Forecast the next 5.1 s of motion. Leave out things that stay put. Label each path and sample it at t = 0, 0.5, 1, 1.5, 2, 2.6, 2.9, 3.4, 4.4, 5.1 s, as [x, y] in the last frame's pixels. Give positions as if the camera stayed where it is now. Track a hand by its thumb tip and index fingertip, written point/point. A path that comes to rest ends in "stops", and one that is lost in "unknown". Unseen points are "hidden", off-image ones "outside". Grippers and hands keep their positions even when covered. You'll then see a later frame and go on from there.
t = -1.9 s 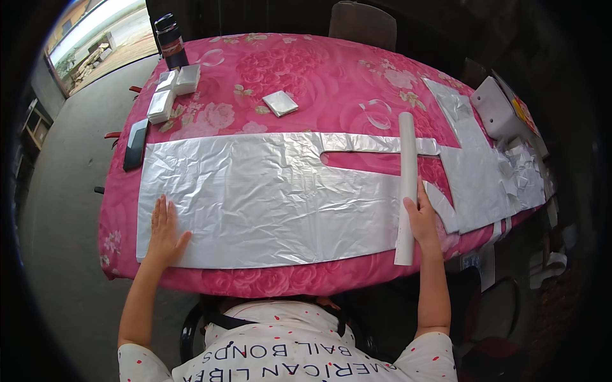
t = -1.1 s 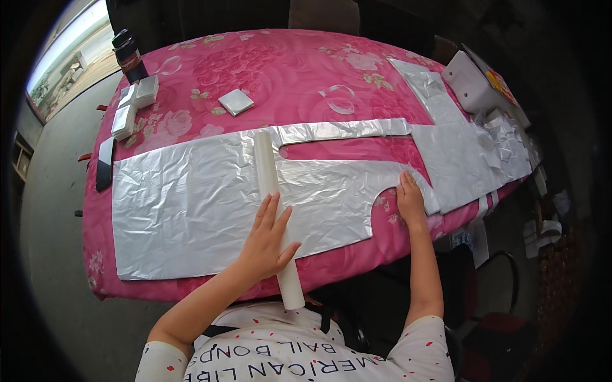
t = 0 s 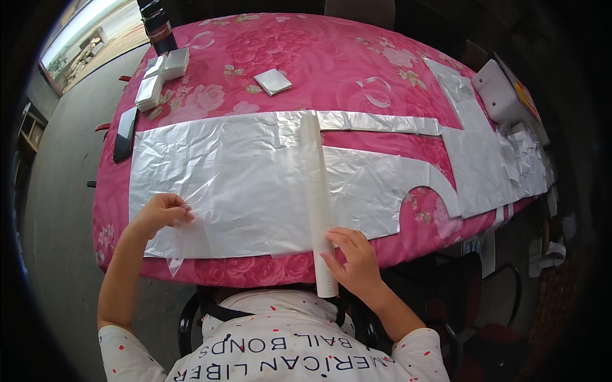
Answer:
white plastic tube: [318, 205] [320, 210] [317, 209] [316, 204] [316, 204] [316, 204] [317, 203] [231, 200] [149, 217] [218, 225]
translucent white plastic apron: [258, 186] [248, 180] [248, 180] [250, 180] [246, 176] [221, 173] [231, 179] [227, 183] [137, 190] [216, 202]
left hand: [185, 210]/[187, 210] [269, 199]/[281, 173] [302, 201]/[300, 173] [302, 201]/[298, 173] [301, 207]/[299, 174] [285, 157]/[286, 138] [274, 123]/[294, 138] [180, 147]/[192, 142] [150, 294]/[173, 266] [209, 266]/[223, 271]
right hand: [324, 254]/[329, 236] [316, 290]/[337, 279] [306, 180]/[327, 198] [352, 105]/[345, 104] [247, 114]/[247, 102] [242, 234]/[227, 199] [327, 215]/[324, 190] [197, 297]/[184, 281] [136, 194]/[145, 183] [199, 216]/[211, 203]

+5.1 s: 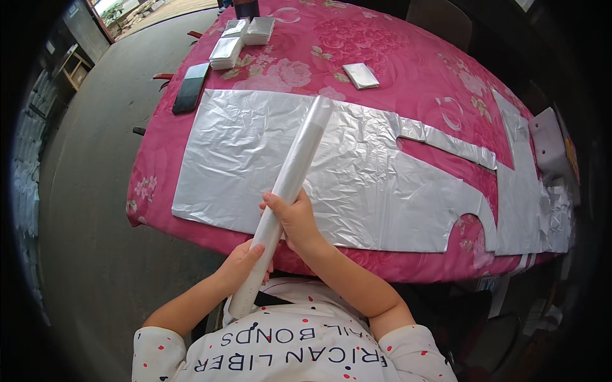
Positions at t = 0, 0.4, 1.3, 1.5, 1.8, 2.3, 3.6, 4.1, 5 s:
white plastic tube: [281, 203] [285, 238] [276, 268] [279, 283] [322, 218] [336, 200] [337, 165] [343, 128] [343, 128]
translucent white plastic apron: [291, 181] [309, 211] [392, 182] [393, 179] [342, 177] [341, 171] [327, 191] [325, 191] [331, 191]
left hand: [262, 243]/[272, 251] [256, 280]/[264, 281] [252, 299]/[254, 290] [244, 306]/[248, 291] [303, 227]/[310, 203] [306, 269]/[320, 223] [319, 273]/[341, 256] [308, 276]/[326, 264] [313, 215]/[318, 193]
right hand: [268, 190]/[279, 180] [368, 141]/[362, 142] [439, 144]/[438, 148] [441, 142]/[440, 146] [385, 131]/[384, 135] [379, 121]/[378, 121] [351, 175]/[341, 153] [345, 220]/[321, 206] [342, 201]/[338, 201]

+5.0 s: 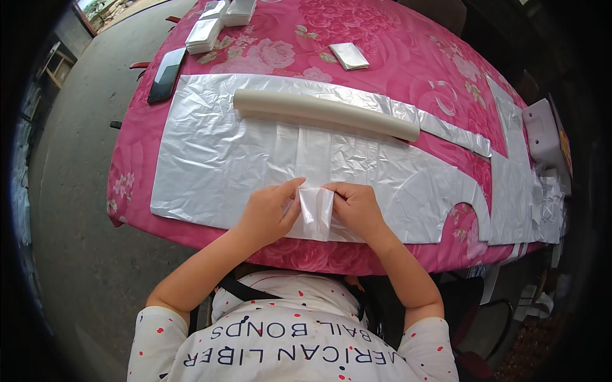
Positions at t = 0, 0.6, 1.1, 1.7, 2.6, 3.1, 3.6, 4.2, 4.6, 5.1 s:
translucent white plastic apron: [316, 181] [315, 173] [316, 163] [309, 188] [307, 190] [301, 180] [255, 267] [348, 57] stops
left hand: [297, 207]/[302, 182] [317, 219]/[309, 178] [297, 195]/[308, 174] [297, 213]/[296, 186] [331, 221]/[314, 163] [265, 283]/[272, 270] [248, 274]/[250, 268] [255, 267]/[261, 254] [254, 258]/[262, 245] [279, 250]/[286, 236]
right hand: [328, 191]/[323, 190] [327, 198]/[334, 176] [336, 191]/[321, 170] [329, 197]/[329, 197] [325, 206]/[336, 200] [276, 200]/[282, 160] [253, 268]/[249, 256] [353, 62]/[361, 65] [338, 153]/[343, 127] [447, 198]/[459, 184]

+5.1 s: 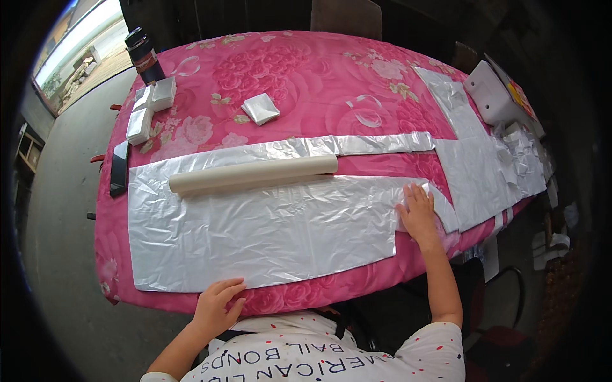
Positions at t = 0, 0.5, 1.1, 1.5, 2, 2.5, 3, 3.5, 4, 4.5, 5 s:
white plastic tube: [253, 173] [254, 171] [309, 224] [313, 228] [315, 227] [318, 226] [315, 230] [315, 230] [315, 230] [314, 232] [314, 236]
translucent white plastic apron: [273, 218] [273, 218] [266, 210] [270, 213] [272, 211] [245, 203] [241, 205] [258, 211] [257, 213] [248, 215] [243, 215]
left hand: [242, 301]/[244, 288] [259, 205]/[265, 180] [311, 246]/[326, 238] [312, 248]/[328, 241] [309, 247]/[330, 241] [316, 246]/[335, 239] [324, 226]/[326, 234] [306, 250]/[307, 243] [280, 237]/[281, 240] [157, 240]/[156, 233] [299, 228]/[297, 199]
right hand: [398, 207]/[407, 188] [305, 263]/[307, 233] [440, 205]/[443, 197] [440, 204]/[443, 201] [427, 194]/[429, 184] [427, 199]/[431, 198] [305, 269]/[304, 249] [332, 231]/[333, 228] [429, 205]/[432, 201] [322, 305]/[343, 295] [322, 301]/[344, 293]

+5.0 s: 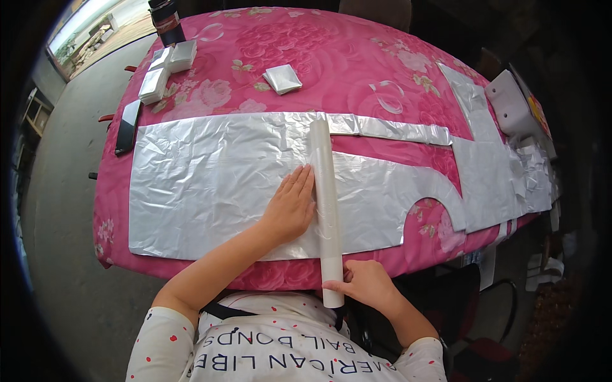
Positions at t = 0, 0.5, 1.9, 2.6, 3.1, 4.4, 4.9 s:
white plastic tube: [327, 212] [324, 209] [324, 209] [215, 205] [158, 212] [220, 231] [224, 258]
translucent white plastic apron: [253, 183] [252, 180] [239, 180] [223, 189] [171, 182] [234, 203] [230, 240]
left hand: [310, 203]/[312, 173] [309, 205]/[307, 173] [287, 121]/[298, 122] [155, 159]/[168, 153] [159, 275]/[146, 257] [202, 264]/[226, 279] [199, 295]/[229, 307]
right hand: [324, 283]/[346, 278] [329, 122]/[320, 132] [316, 204]/[314, 181] [181, 319]/[157, 298] [148, 223]/[137, 202] [213, 186]/[224, 176] [251, 173]/[254, 177]

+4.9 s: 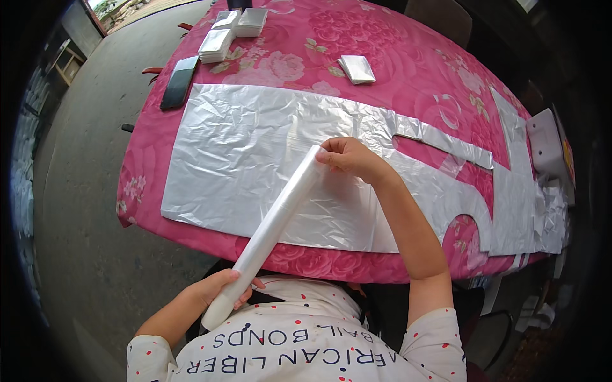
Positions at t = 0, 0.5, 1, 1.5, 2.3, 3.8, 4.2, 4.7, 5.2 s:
white plastic tube: [268, 237] [257, 281] [319, 199] [320, 200] [324, 187] [335, 127] stops
translucent white plastic apron: [278, 220] [375, 169] [321, 174] [319, 175] [313, 179] [318, 179] [319, 174] [314, 213] [311, 190]
left hand: [236, 273]/[261, 288] [226, 311]/[240, 308] [299, 231]/[310, 203] [311, 281]/[323, 239] [316, 282]/[326, 248] [318, 231]/[317, 187] [308, 211]/[317, 181] [294, 237]/[312, 221] [303, 204]/[285, 169]
right hand: [317, 155]/[317, 160] [420, 122]/[418, 126] [353, 121]/[354, 124] [328, 199]/[328, 172] [340, 198]/[329, 175] [325, 190]/[333, 201] [333, 201]/[323, 175] [332, 228]/[320, 222] [323, 194]/[329, 204]

